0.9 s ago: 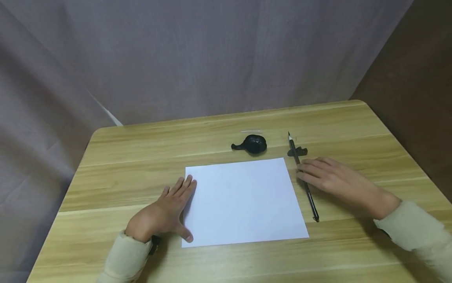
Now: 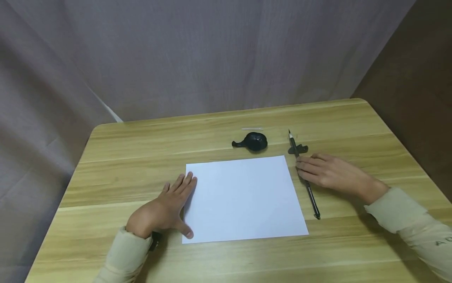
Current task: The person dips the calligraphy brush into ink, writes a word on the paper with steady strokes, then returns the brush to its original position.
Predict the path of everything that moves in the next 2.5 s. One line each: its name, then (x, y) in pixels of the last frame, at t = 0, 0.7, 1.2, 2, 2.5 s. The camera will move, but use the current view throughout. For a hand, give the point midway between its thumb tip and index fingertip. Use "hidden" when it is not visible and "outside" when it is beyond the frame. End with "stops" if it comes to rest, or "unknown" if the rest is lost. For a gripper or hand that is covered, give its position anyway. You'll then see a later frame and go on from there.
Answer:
black calligraphy brush: (304, 175) (303, 171) (300, 168) (295, 134) (287, 125)
right hand: (313, 169) (313, 165) (303, 160) (287, 137) (279, 132)

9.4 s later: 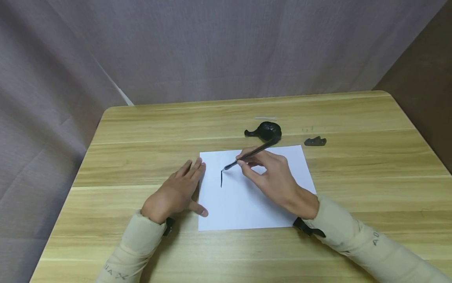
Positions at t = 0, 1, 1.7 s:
black calligraphy brush: (251, 154) (254, 162) (255, 162)
right hand: (246, 160) (251, 169) (252, 169)

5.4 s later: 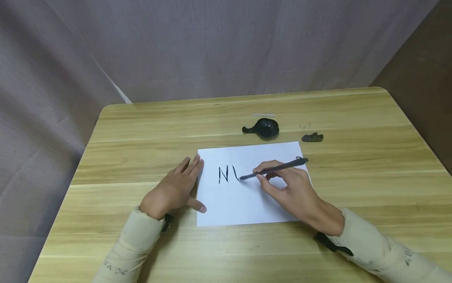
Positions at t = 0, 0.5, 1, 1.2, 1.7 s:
black calligraphy brush: (272, 170) (274, 171) (274, 164) (275, 158) (278, 152)
right hand: (264, 173) (265, 174) (267, 168) (268, 163) (271, 155)

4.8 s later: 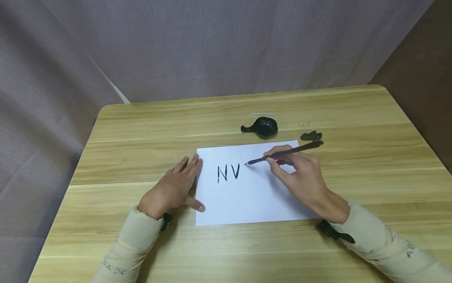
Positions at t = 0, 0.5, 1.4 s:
black calligraphy brush: (283, 153) (282, 164) (282, 156)
right hand: (275, 157) (275, 167) (274, 159)

